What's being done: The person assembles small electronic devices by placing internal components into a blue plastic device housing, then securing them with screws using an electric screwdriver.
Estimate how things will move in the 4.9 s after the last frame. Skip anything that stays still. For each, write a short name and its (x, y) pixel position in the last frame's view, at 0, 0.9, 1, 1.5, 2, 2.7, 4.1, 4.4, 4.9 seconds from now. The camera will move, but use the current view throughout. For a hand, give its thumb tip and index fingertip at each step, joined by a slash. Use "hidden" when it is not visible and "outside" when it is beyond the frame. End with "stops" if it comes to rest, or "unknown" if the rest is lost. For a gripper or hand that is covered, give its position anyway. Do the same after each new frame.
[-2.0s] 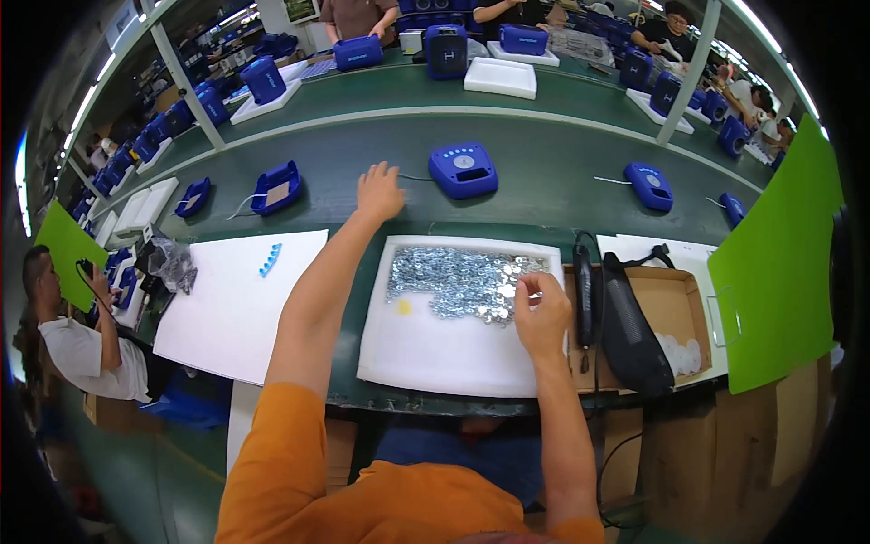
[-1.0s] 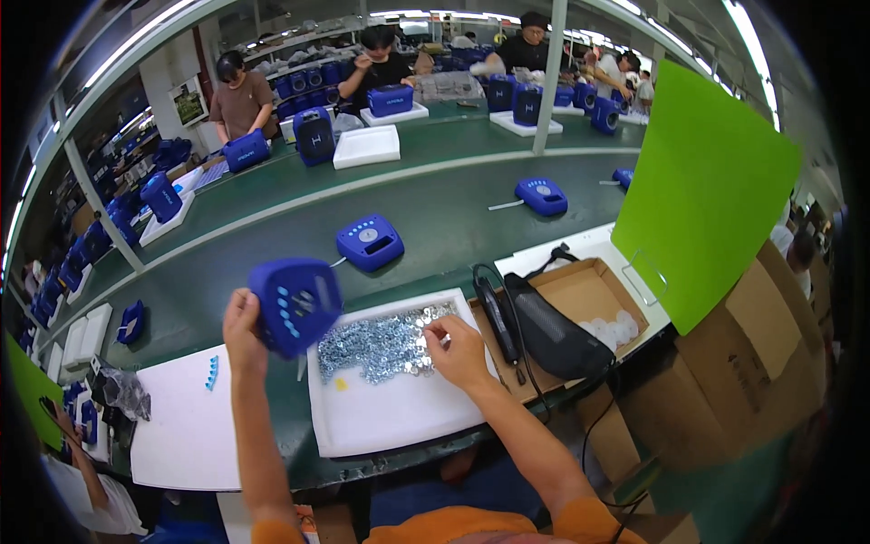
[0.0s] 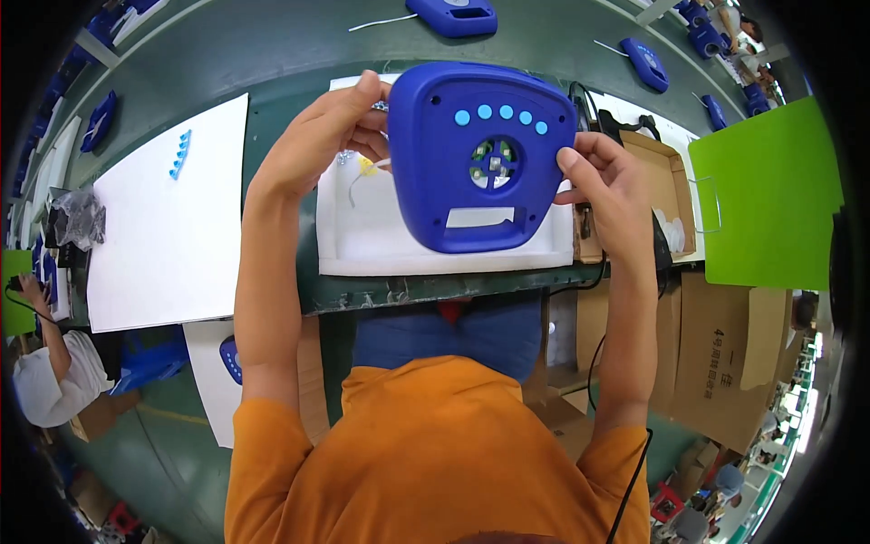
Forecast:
blue plastic device housing: (481, 156) (472, 192) stops
translucent round plastic disc: hidden hidden hidden hidden (669, 196) (476, 183) stops
left hand: (368, 69)/(406, 108) (394, 164)/(394, 157) (385, 164)/(385, 157) (389, 135)/(388, 132) (408, 128)/(406, 122) (458, 170)/(459, 162) (457, 174)/(461, 165) (463, 184)/(467, 175) (459, 189)/(473, 183)
right hand: (556, 151)/(551, 144) (610, 160)/(601, 168) (654, 157)/(642, 162) (655, 220)/(664, 208) (672, 190)/(676, 190) (495, 165)/(501, 162) (485, 187)/(490, 183) (486, 197)/(490, 192) (501, 200)/(505, 194)

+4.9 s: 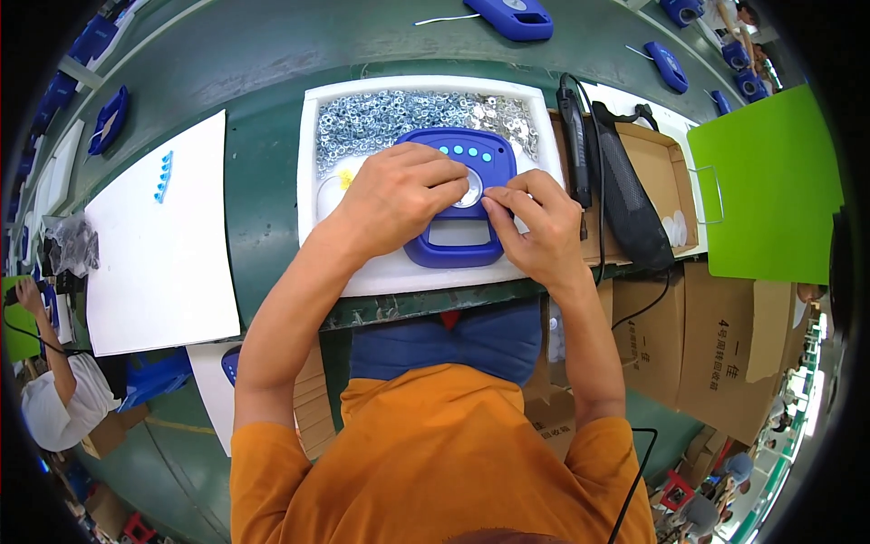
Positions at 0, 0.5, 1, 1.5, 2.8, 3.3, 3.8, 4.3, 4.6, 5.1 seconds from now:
left hand: (444, 193)/(458, 186) (414, 178)/(442, 174) (411, 178)/(446, 176) (414, 184)/(438, 187) (413, 182)/(437, 191) (417, 184)/(439, 192) (417, 185)/(439, 193) (414, 191)/(438, 190) (410, 193)/(433, 191) (413, 184)/(440, 185)
right hand: (489, 202)/(493, 196) (479, 223)/(476, 202) (470, 226)/(477, 200) (455, 238)/(468, 202) stops

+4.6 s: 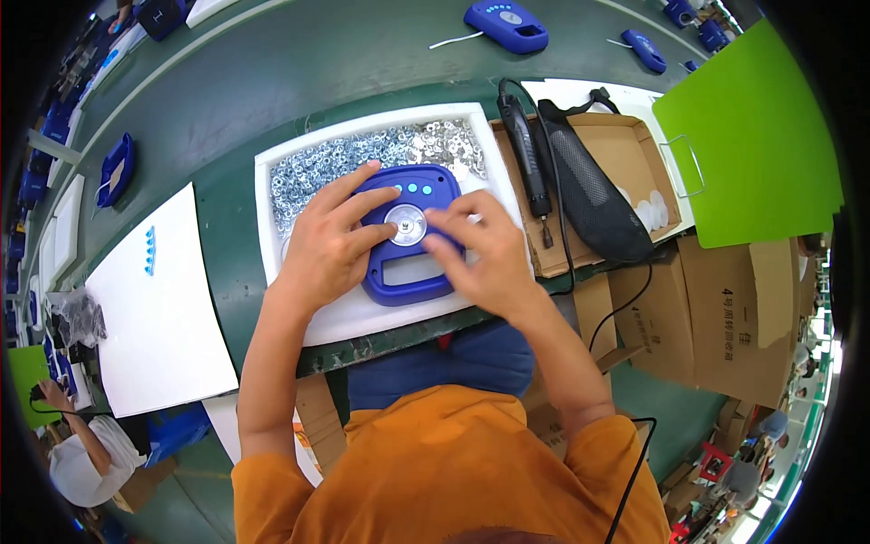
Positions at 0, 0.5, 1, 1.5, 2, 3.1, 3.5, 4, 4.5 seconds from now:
black electric screwdriver: (526, 158) (532, 139) (584, 179) (441, 166) (427, 153) (558, 99) (540, 151) (538, 160) (538, 160)
left hand: (368, 234)/(389, 229) (371, 224)/(396, 221) (380, 218)/(403, 216) (383, 222)/(404, 219) (382, 226)/(403, 222) (375, 222)/(399, 219) (377, 222)/(398, 221) (364, 222)/(390, 220) (382, 303)/(382, 283)
right hand: (437, 237)/(434, 214) (525, 147)/(553, 134) (574, 142)/(565, 122) (382, 157)/(413, 131) (361, 147)/(393, 137) (554, 68)/(539, 54) (525, 127)/(547, 126) (464, 122)/(467, 119) (466, 131)/(470, 128)

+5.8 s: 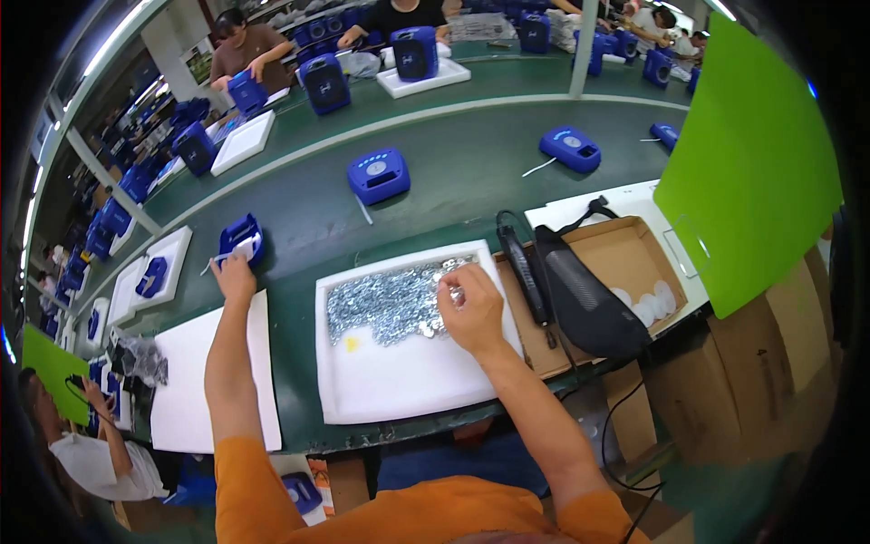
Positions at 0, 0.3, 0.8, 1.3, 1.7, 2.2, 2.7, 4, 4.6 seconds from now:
blue plastic device housing: (241, 242) (255, 234) (338, 327) (355, 327) (415, 345) stops
translucent round plastic disc: hidden hidden hidden hidden hidden hidden hidden (554, 280) (420, 338)
left hand: (242, 269)/(240, 256) (251, 236)/(249, 235) (320, 286)/(324, 290) (274, 282)/(334, 297) (335, 340)/(335, 340) (366, 318)/(365, 315) (360, 318)/(361, 317) (390, 296)/(388, 292) (397, 319)/(396, 313)
right hand: (447, 284)/(448, 282) (443, 285)/(445, 282) (406, 312)/(412, 268) (432, 303)/(441, 279) (461, 320)/(475, 323) (531, 269)/(533, 278) (641, 262)/(653, 263) (563, 271)/(567, 261) (434, 325)/(438, 317)

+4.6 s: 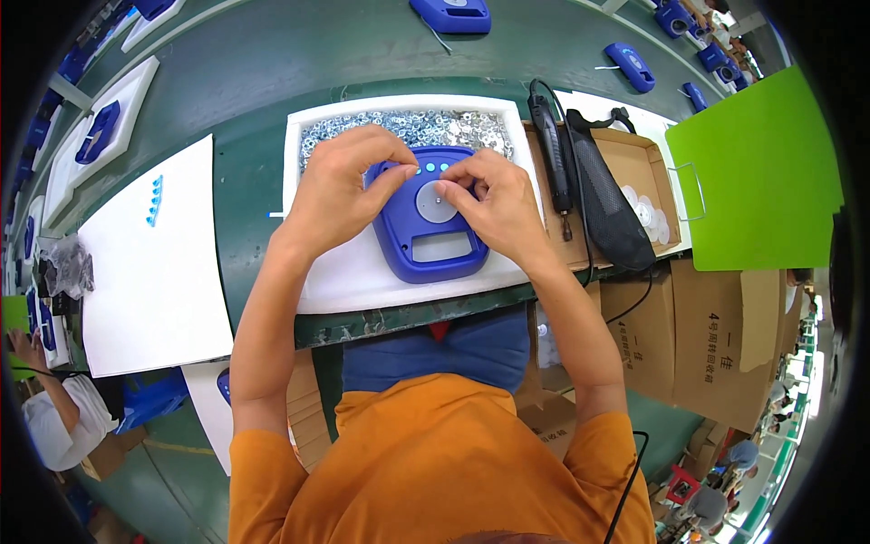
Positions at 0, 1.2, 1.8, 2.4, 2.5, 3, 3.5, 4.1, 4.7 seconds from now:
small metal washer: hidden (512, 171) (461, 184) hidden hidden hidden hidden hidden hidden
left hand: (407, 172)/(407, 164) (405, 178)/(404, 170) (414, 187)/(416, 179) (428, 204)/(432, 196) (429, 207)/(434, 198) (407, 209)/(422, 198) (387, 201)/(425, 200) stops
right hand: (444, 186)/(449, 177) (521, 170)/(523, 169) (471, 191)/(472, 184) (469, 206)/(468, 194) (476, 209)/(476, 199) (468, 223)/(465, 212) (453, 222)/(453, 202) (450, 225)/(449, 196) (448, 235)/(452, 202)

